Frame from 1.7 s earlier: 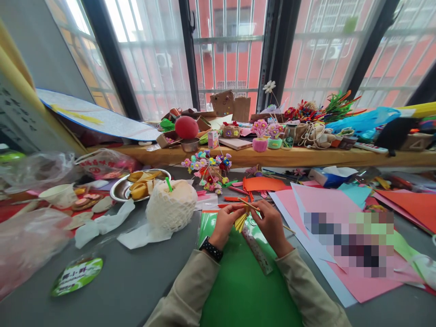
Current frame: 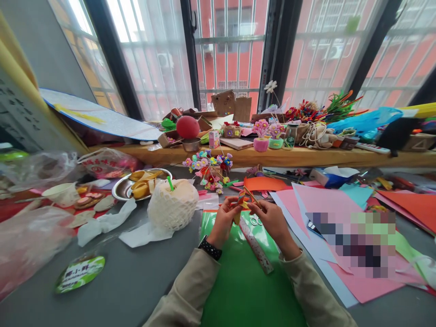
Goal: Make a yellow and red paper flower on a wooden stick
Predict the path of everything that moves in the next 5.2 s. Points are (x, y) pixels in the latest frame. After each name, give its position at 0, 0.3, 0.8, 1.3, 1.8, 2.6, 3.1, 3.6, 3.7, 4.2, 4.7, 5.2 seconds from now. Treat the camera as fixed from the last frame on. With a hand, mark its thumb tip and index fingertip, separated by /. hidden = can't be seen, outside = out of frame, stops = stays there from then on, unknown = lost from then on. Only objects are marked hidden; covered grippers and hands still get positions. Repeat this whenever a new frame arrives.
thin wooden stick: (262, 210) (262, 201) (277, 213) (268, 202) (275, 215) (274, 217) (273, 222) (274, 214) (274, 214) (273, 213) (273, 214) (269, 217)
left hand: (242, 206)/(239, 199) (246, 208)/(242, 195) (248, 214)/(248, 207) (244, 210)/(244, 207) (245, 211)/(248, 209) (248, 211)/(247, 210) (247, 213)/(248, 212) (246, 209)/(244, 210) stops
right hand: (249, 204)/(250, 211) (254, 202)/(254, 206) (253, 209)/(252, 210) (263, 199)/(258, 199) (252, 209)/(248, 205) (249, 210)/(249, 212) (248, 214)/(255, 224) (247, 211)/(255, 217) stops

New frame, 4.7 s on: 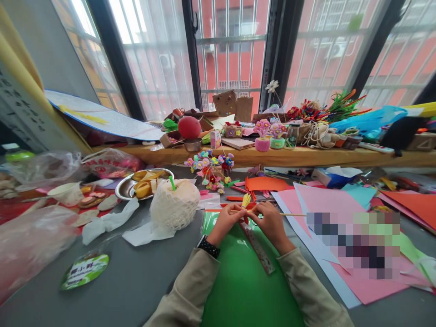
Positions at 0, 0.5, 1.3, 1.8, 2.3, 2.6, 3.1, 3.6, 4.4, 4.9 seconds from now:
thin wooden stick: (275, 214) (271, 218) (272, 214) (272, 213) (271, 212) (271, 214) (269, 216) (271, 216) (267, 212) (266, 211)
left hand: (249, 211)/(245, 213) (247, 212)/(245, 213) (245, 208)/(246, 211) (246, 211)/(246, 202) (247, 214)/(248, 208) (248, 214)/(249, 207) (248, 214)/(248, 204) (249, 213)/(248, 201) (246, 210)/(247, 205) (246, 209)/(246, 204)
right hand: (248, 211)/(253, 217) (247, 213)/(254, 218) (248, 212)/(253, 216) (251, 209)/(252, 210) (251, 209)/(248, 209) (250, 210)/(249, 211) (250, 211)/(252, 212) (250, 211)/(254, 217) (251, 210)/(251, 211) (251, 211)/(249, 210)

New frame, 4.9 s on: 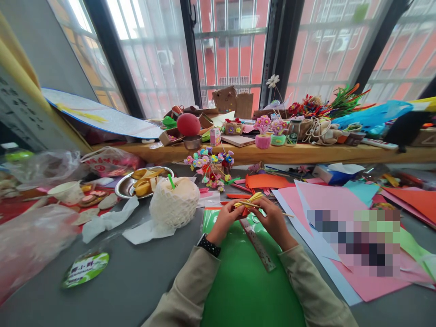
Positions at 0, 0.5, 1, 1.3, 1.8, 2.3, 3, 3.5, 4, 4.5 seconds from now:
yellow and red folded paper flower: (251, 201) (251, 199) (250, 198) (251, 199) (245, 195) (248, 200) (250, 203) (250, 203) (251, 205) (253, 206)
thin wooden stick: (266, 209) (265, 210) (265, 210) (274, 201) (268, 208) (262, 219) (265, 210) (262, 211) (262, 212) (265, 209)
left hand: (246, 207)/(246, 202) (248, 209)/(248, 203) (247, 208)/(245, 200) (246, 208)/(246, 200) (241, 202)/(243, 197) (247, 207)/(247, 202) (250, 207)/(252, 212) (247, 208)/(249, 215) (247, 208)/(248, 215) (249, 209)/(251, 212)
right hand: (251, 209)/(249, 208) (250, 208)/(249, 209) (253, 207)/(251, 208) (266, 196)/(265, 191) (256, 204)/(261, 206) (245, 214)/(250, 217) (257, 204)/(257, 199) (256, 208)/(258, 203) (254, 207)/(257, 206) (257, 204)/(257, 204)

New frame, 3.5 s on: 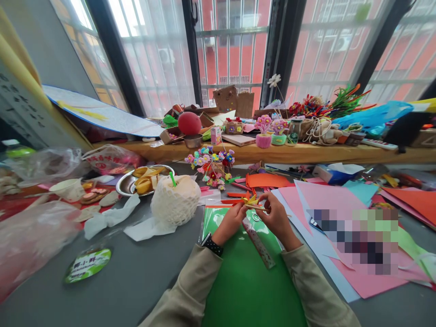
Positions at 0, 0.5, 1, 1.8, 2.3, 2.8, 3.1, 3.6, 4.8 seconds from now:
yellow and red folded paper flower: (251, 202) (252, 203) (253, 205) (255, 211) (254, 211) (253, 213) (253, 212) (247, 209) (247, 208)
left hand: (248, 207)/(250, 213) (248, 207)/(249, 213) (249, 207)/(251, 210) (252, 210)/(255, 224) (258, 220)/(254, 206) (249, 215)/(254, 205) (249, 214)/(253, 205) (250, 210)/(251, 205) (246, 209)/(249, 202)
right hand: (256, 206)/(259, 202) (254, 206)/(258, 204) (258, 202)/(257, 202) (261, 212)/(259, 207) (259, 205)/(263, 209) (256, 204)/(262, 210) (257, 202)/(262, 209) (255, 203)/(257, 211) (255, 204)/(253, 207)

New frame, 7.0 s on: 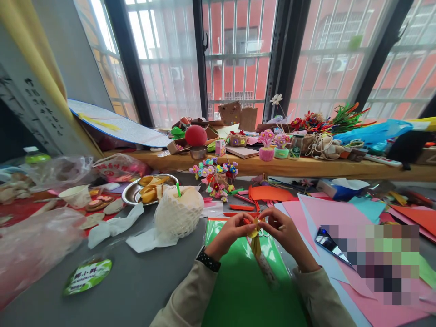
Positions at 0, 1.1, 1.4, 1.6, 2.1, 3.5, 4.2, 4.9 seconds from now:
yellow and red folded paper flower: (255, 239) (254, 252) (255, 256) (253, 255) (251, 252) (252, 254) (250, 254) (252, 251)
thin wooden stick: (266, 224) (268, 238) (269, 241) (268, 240) (266, 238) (259, 233) stops
left hand: (256, 225)/(254, 225) (256, 235)/(255, 235) (256, 237)/(255, 236) (255, 236)/(254, 233) (254, 236)/(252, 232) (248, 235)/(248, 231) stops
right hand: (260, 223)/(261, 221) (257, 234)/(261, 234) (256, 237)/(260, 235) (256, 236)/(260, 234) (254, 235)/(257, 234) (251, 236)/(253, 232) (252, 235)/(251, 231) (250, 233)/(252, 229)

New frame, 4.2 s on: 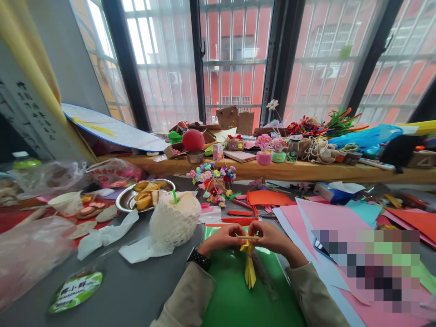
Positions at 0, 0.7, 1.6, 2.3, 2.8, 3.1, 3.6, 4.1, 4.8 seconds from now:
yellow and red folded paper flower: (249, 263) (251, 259) (252, 257) (251, 249) (249, 240) (250, 239) (249, 241) (249, 242) (250, 247)
thin wooden stick: (255, 238) (255, 237) (257, 237) (261, 232) (262, 226) (261, 226) (262, 226) (261, 228) (263, 230)
left hand: (247, 243)/(245, 239) (247, 240)/(244, 236) (248, 240)/(246, 234) (250, 233)/(245, 231) (247, 227)/(248, 226) stops
right hand: (250, 242)/(250, 238) (248, 239)/(251, 235) (251, 238)/(252, 234) (251, 232)/(252, 230) (254, 227)/(255, 226) (255, 228)/(254, 224) (253, 227)/(253, 224) (255, 229)/(255, 226) (253, 229)/(250, 223)

